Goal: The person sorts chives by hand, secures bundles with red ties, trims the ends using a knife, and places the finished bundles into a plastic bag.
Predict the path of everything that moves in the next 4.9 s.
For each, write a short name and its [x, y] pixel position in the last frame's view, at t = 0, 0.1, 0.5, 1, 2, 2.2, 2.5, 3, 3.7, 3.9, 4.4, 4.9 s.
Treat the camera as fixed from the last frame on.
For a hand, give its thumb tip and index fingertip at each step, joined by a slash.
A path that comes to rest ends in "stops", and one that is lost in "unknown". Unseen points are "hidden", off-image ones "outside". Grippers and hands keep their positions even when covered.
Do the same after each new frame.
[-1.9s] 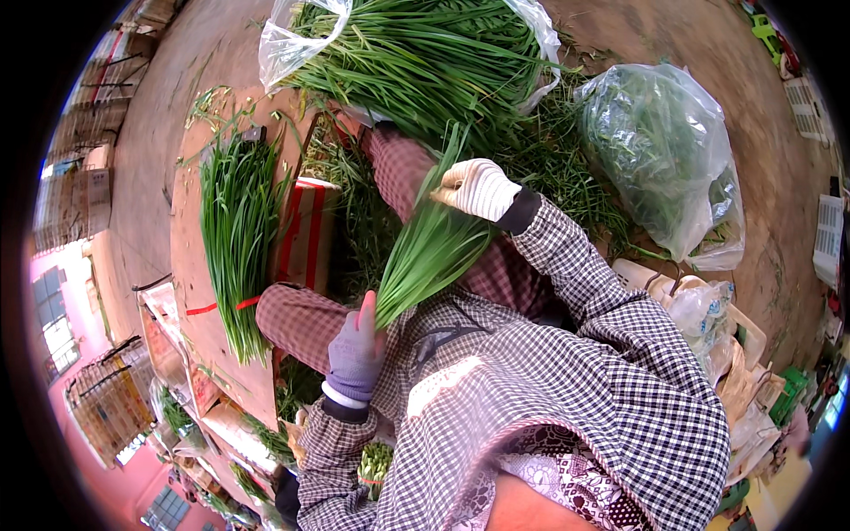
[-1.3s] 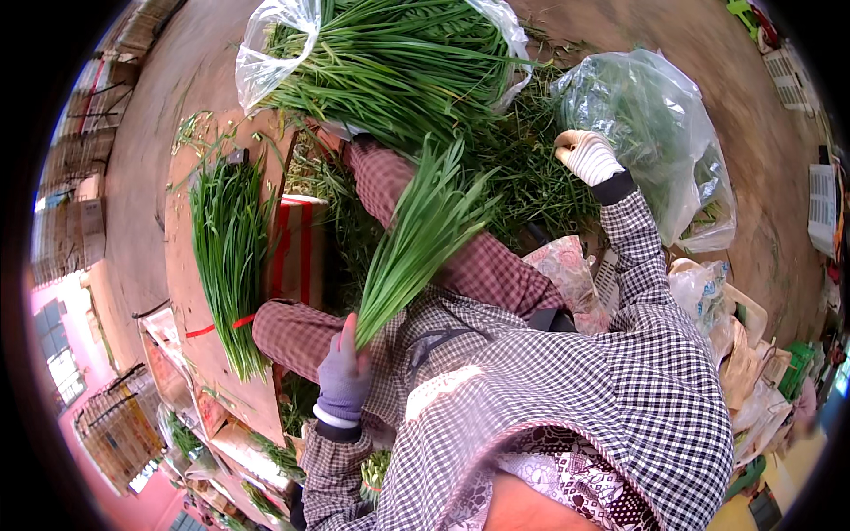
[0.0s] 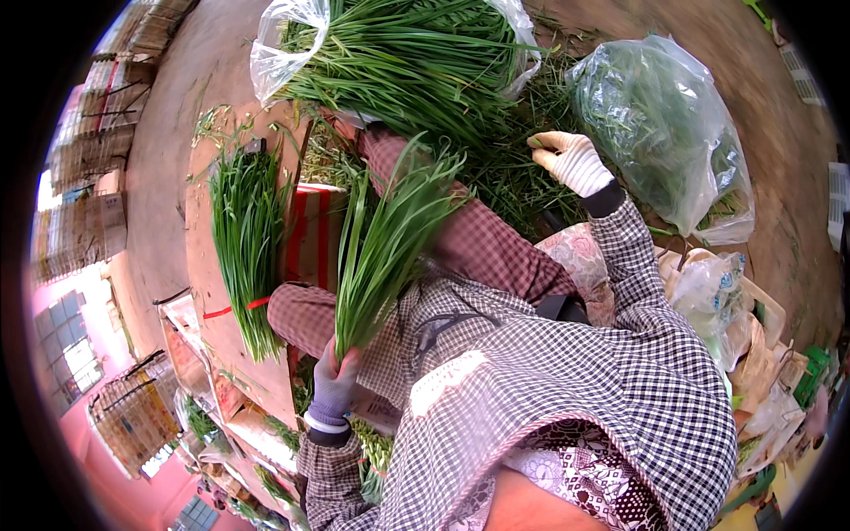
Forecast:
handful of green chives: [380, 252] [380, 253] [386, 253] [338, 292] [333, 340] [332, 343] [334, 344] [299, 324] [285, 329] [291, 329] [321, 345] [333, 351]
left hand: [356, 353]/[349, 330] [355, 357]/[349, 336] [359, 358]/[354, 337] [342, 393]/[338, 382] [362, 419]/[362, 417] [361, 417]/[364, 416] [363, 418]/[364, 415] [358, 377]/[356, 372] [336, 375]/[339, 367] [348, 385]/[348, 375] [371, 408]/[372, 401] [379, 424]/[383, 418]
right hand: [534, 154]/[531, 142] [529, 164]/[535, 157] [454, 206]/[452, 189] [452, 153]/[445, 151] [378, 284]/[365, 255] [377, 278]/[373, 264] [379, 307]/[379, 296] [365, 357]/[355, 347] [414, 272]/[422, 253] [394, 277]/[404, 264] [364, 229]/[361, 221] [345, 240]/[330, 230]

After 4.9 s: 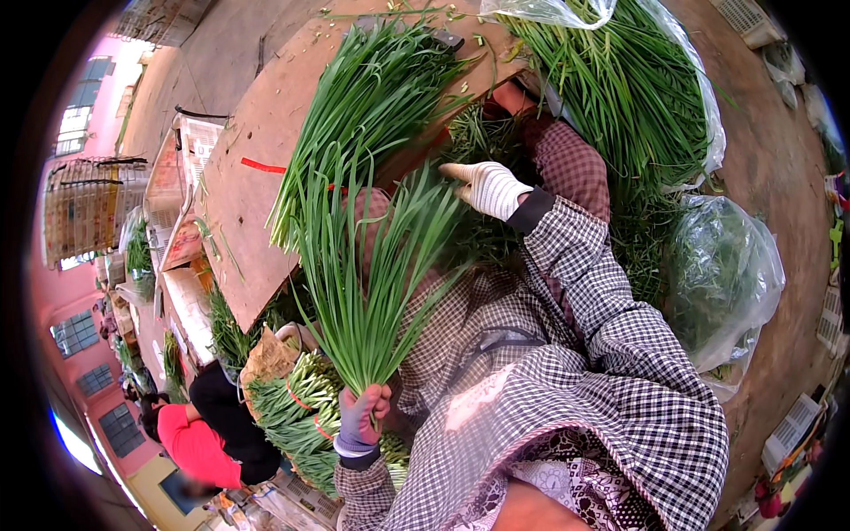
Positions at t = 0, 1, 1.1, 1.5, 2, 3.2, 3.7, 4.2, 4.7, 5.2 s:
handful of green chives: [367, 285] [371, 285] [371, 284] [372, 284] [363, 284] [417, 259] [505, 249] [484, 203] [493, 180] [357, 114]
left hand: [373, 389]/[377, 383] [375, 383]/[377, 381] [376, 383]/[377, 381] [375, 384]/[377, 383] [362, 381]/[351, 365] [408, 298]/[360, 245] [467, 200]/[477, 190] [459, 147]/[463, 145] [482, 145]/[484, 127] [359, 226]/[353, 188]
right hand: [458, 190]/[447, 169] [487, 195]/[477, 179] [482, 195]/[471, 184] [472, 186]/[470, 175] [520, 166]/[522, 171] [409, 274]/[413, 250] [520, 230]/[523, 211] [572, 235]/[574, 222] [500, 232]/[514, 144] [382, 101]/[371, 88]

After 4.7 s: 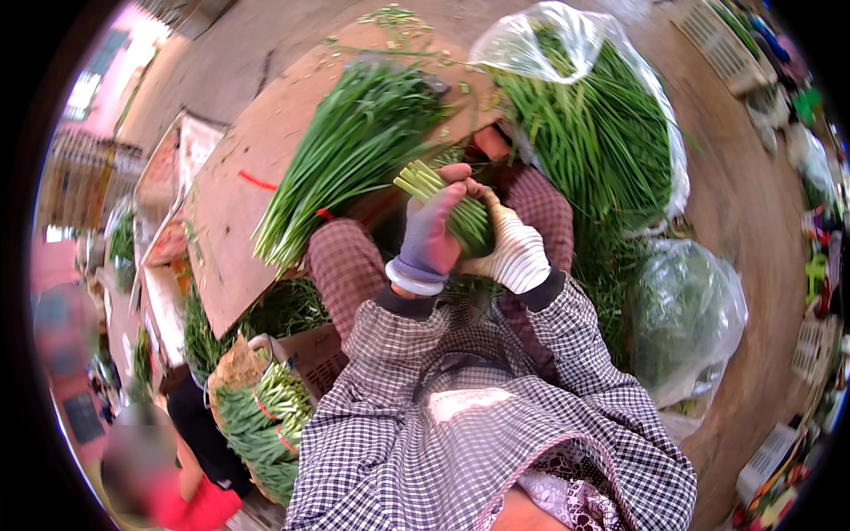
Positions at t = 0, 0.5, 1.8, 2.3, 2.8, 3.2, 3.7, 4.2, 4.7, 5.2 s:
handful of green chives: [462, 219] [349, 148] hidden hidden hidden hidden hidden hidden hidden hidden
large bundle of chives: [345, 149] [345, 149] [355, 151] [353, 166] [351, 168] [360, 151] [359, 147] [355, 145] [355, 137] [349, 151]
red tie: [272, 189] [272, 189] [272, 189] [272, 189] [272, 189] [272, 189] [272, 189] [274, 186] [275, 186] [311, 217]
left hand: [454, 187]/[458, 171] [340, 248]/[338, 214] [306, 200]/[288, 181] [308, 207]/[293, 179] [310, 208]/[296, 180] [311, 204]/[297, 179] [308, 201]/[295, 178] [319, 219]/[290, 182] stops
right hand: [465, 267]/[485, 188] [373, 139]/[365, 126] [369, 197]/[369, 189] [347, 83]/[349, 74] [362, 84]/[358, 78] [489, 71]/[486, 64] [350, 227]/[342, 211] [314, 199]/[316, 196] [295, 193]/[295, 188] [409, 106]/[415, 95]

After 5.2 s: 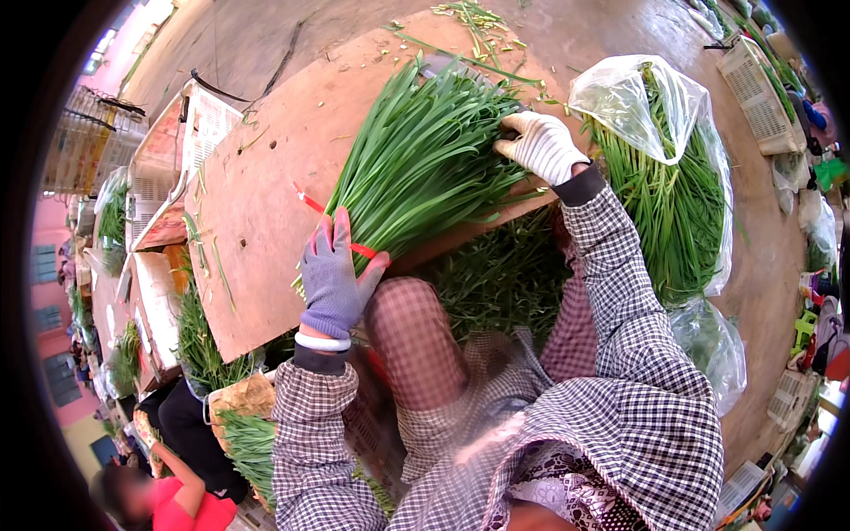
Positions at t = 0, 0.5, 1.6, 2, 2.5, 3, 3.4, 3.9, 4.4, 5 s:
large bundle of chives: [405, 170] [419, 171] [395, 196] [392, 188] [399, 201] [402, 191] [394, 170] [411, 179] [402, 177] [410, 176]
red tie: [356, 247] [354, 251] [367, 246] [325, 216] [320, 211] [332, 199] [325, 241] [384, 250] [364, 237] [369, 243]
left hand: [379, 257]/[338, 209] [376, 256]/[340, 208] [383, 257]/[349, 211] [393, 262]/[335, 212] [399, 268]/[339, 224] [404, 270]/[341, 219] [397, 265]/[339, 218] [400, 264]/[346, 209] [393, 286]/[341, 208] [404, 275]/[395, 243]
right hand: [501, 142]/[506, 128] [526, 165]/[524, 151] [345, 153]/[344, 146] [341, 204]/[345, 205] [326, 218]/[317, 210] [329, 207]/[326, 205] [340, 242]/[334, 237] [405, 280]/[412, 253] [381, 247]/[385, 242] [346, 262]/[350, 255]

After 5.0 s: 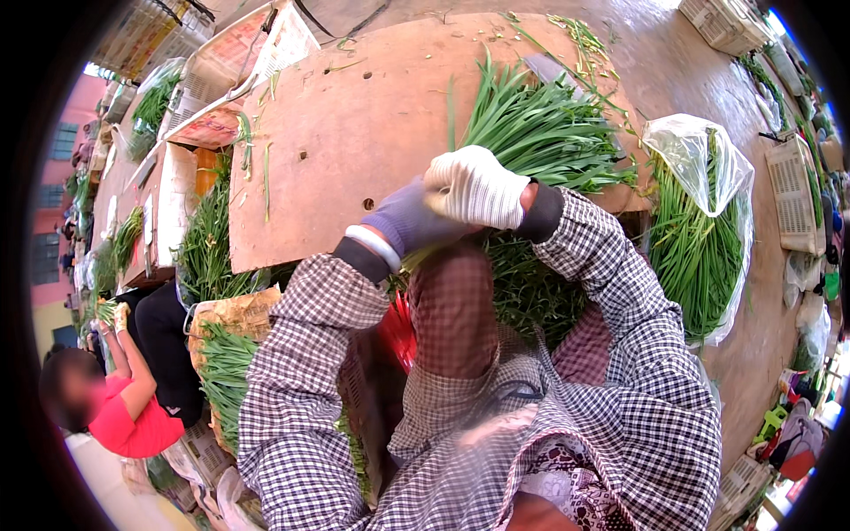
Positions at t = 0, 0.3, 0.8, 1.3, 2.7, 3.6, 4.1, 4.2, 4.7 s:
large bundle of chives: [515, 143] [506, 153] [498, 144] [497, 148] [627, 268] [458, 63] [534, 285] [611, 271] [660, 331]
red tie: [444, 192] [445, 196] [451, 191] [455, 185] [615, 283] [519, 172] [553, 163] [565, 161] [666, 263]
left hand: [477, 229]/[473, 199] [471, 217]/[454, 200] [475, 218]/[457, 179] [473, 220]/[439, 167] [593, 231]/[631, 238] [459, 101]/[438, 87] [540, 321]/[524, 278] [572, 372]/[568, 332] [547, 327]/[548, 316]
right hand: [431, 196]/[435, 193] [453, 171]/[449, 159] [454, 205]/[452, 196] [450, 193]/[456, 189] [659, 315]/[656, 323] [557, 147]/[559, 154] [566, 142]/[587, 142] [579, 146]/[600, 144] [701, 236]/[709, 242]

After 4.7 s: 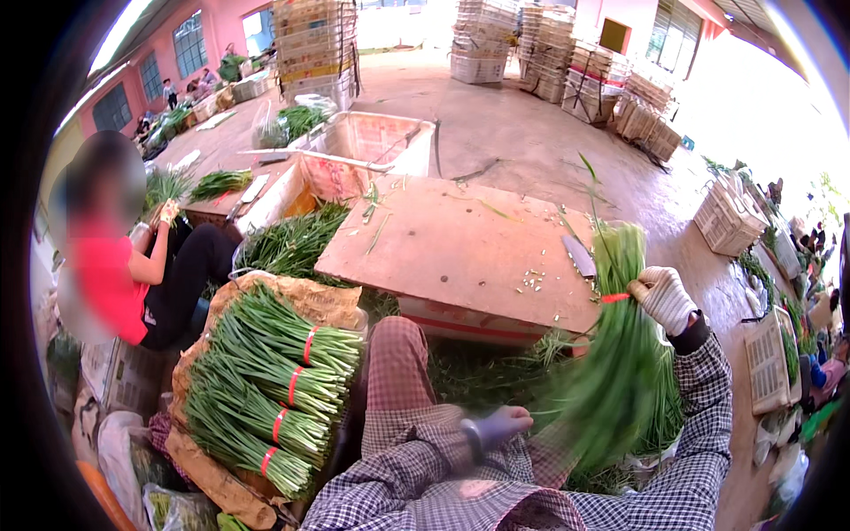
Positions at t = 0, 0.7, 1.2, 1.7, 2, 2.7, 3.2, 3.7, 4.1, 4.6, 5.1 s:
large bundle of chives: [616, 345] [500, 302] [481, 251] [475, 253] [478, 250] [478, 262] [493, 269] [487, 273] [481, 274] [478, 275] [473, 276]
red tie: [615, 297] [518, 352] [479, 248] [483, 245] [485, 251] hidden hidden hidden hidden hidden hidden
cleaver knife with dark handle: [580, 258] [580, 258] [580, 258] [580, 258] [580, 258] [585, 265] [606, 260] [574, 295] [562, 295] [541, 302] [524, 311]
left hand: [531, 412]/[532, 409] [478, 284]/[502, 271] [421, 259]/[424, 255] [467, 286]/[485, 246] [471, 294]/[489, 256] [483, 288]/[499, 249] [508, 302]/[524, 258] [507, 303]/[522, 261] [500, 304]/[522, 262] [505, 302]/[516, 270] [503, 301]/[509, 274]
right hand: [634, 288]/[640, 295] [551, 321]/[551, 327] [614, 308]/[621, 302] [529, 277]/[529, 267] [514, 232]/[516, 231] [601, 295]/[605, 280] [594, 298]/[601, 294] [567, 321]/[577, 310] [554, 322]/[564, 314] [541, 318]/[554, 308] [522, 341]/[528, 338]

